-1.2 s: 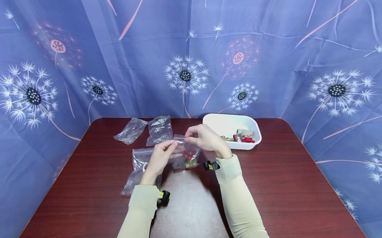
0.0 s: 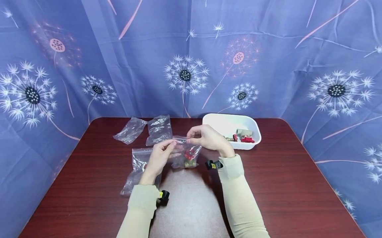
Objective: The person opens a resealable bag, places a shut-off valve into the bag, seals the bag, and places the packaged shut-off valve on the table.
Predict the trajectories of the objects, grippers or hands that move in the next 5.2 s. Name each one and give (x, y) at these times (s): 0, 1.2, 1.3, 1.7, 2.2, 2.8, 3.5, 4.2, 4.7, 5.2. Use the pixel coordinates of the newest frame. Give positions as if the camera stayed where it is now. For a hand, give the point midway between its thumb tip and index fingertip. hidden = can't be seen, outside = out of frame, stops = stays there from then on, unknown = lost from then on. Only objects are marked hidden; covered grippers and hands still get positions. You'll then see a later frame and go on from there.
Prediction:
right hand: (189, 141) (192, 142) (191, 141) (193, 142) (193, 142) (196, 142) (197, 143) (198, 142) stops

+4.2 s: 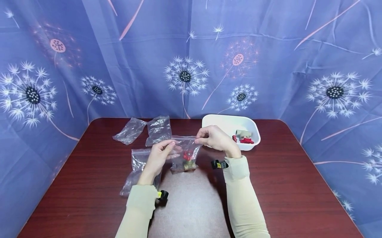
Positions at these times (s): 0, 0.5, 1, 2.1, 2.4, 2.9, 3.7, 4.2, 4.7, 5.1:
clear zip bag containing a brass valve: (184, 155) (185, 155) (185, 155) (184, 154) (183, 154) (183, 157) (182, 175) (184, 175) stops
left hand: (178, 143) (179, 143) (179, 143) (179, 143) (177, 142) (176, 142) (175, 153) (176, 154) (180, 154) (179, 152)
right hand: (198, 142) (201, 143) (200, 143) (193, 145) (190, 147) (189, 150) (189, 168) (193, 166) (204, 156) (207, 153)

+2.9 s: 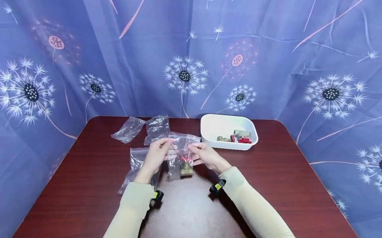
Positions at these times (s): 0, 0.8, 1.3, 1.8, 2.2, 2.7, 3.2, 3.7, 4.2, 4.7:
clear zip bag containing a brass valve: (182, 156) (181, 174) (184, 174) stops
small clear zip bag: (128, 130) (128, 130) (128, 130) (128, 130) (128, 130) (128, 130) (133, 129) (132, 130) (133, 131) (138, 130)
left hand: (175, 142) (174, 152) (175, 153) (179, 153) (178, 151) (158, 136) (128, 125) (126, 134) (127, 135) (133, 134)
right hand: (188, 149) (188, 167) (191, 165) (203, 156) (206, 152) (203, 149) (199, 142) (194, 137) (186, 136) (181, 132)

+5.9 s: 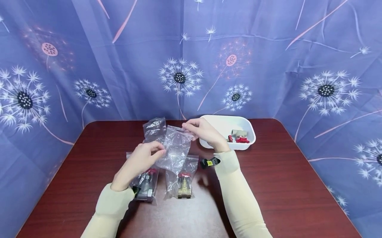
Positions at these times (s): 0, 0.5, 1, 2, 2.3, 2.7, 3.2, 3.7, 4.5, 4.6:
small clear zip bag: (175, 149) (182, 156) (183, 146) (187, 147) (187, 147) (187, 150) (183, 153) (187, 160) (185, 152) (186, 153)
left hand: (167, 152) (176, 157) (173, 140) (185, 146) (187, 152) (185, 147) (177, 147) (182, 160) (180, 156) (180, 156)
right hand: (184, 128) (190, 138) (192, 131) (192, 132) (194, 133) (193, 135) (192, 137) (194, 143) (219, 124) (220, 123)

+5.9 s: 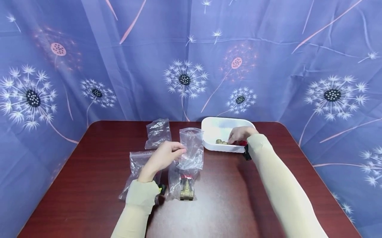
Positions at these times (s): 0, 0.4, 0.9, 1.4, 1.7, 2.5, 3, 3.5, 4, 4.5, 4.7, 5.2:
small clear zip bag: (191, 149) (194, 151) (195, 152) (197, 153) (199, 154) (200, 155) (201, 154) (198, 158) stops
brass shut-off valve with red handwheel: (225, 142) (226, 142) (225, 141) (228, 133) (228, 122) (205, 131) (201, 141) (199, 147) (198, 151) (200, 151) (201, 154) (203, 155)
left hand: (189, 151) (192, 153) (192, 154) (194, 156) (196, 157) (198, 157) (197, 150) (198, 147) (197, 146) (194, 143) stops
right hand: (231, 145) (232, 142) (229, 139) (230, 128) (229, 116) (203, 125) (197, 136) (195, 143) (194, 146) (199, 135) (200, 137) (198, 145)

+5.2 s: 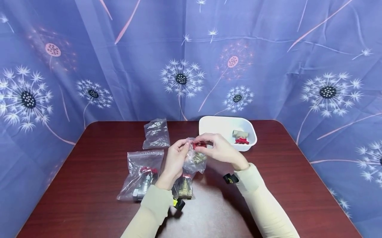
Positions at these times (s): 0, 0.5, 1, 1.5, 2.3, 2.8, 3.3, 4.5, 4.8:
small clear zip bag: (195, 157) (197, 158) (199, 157) (199, 159) (199, 153) (200, 153) (201, 154) (201, 162) (200, 164)
brass shut-off valve with red handwheel: (199, 153) (202, 151) (203, 151) (203, 154) (204, 148) (205, 147) (207, 148) (206, 158) (205, 161)
left hand: (193, 142) (196, 145) (199, 144) (199, 145) (200, 143) (200, 142) (202, 143) (202, 146) (202, 148)
right hand: (196, 145) (199, 144) (199, 145) (200, 148) (204, 146) (205, 149) (206, 150) (208, 140) (206, 139)

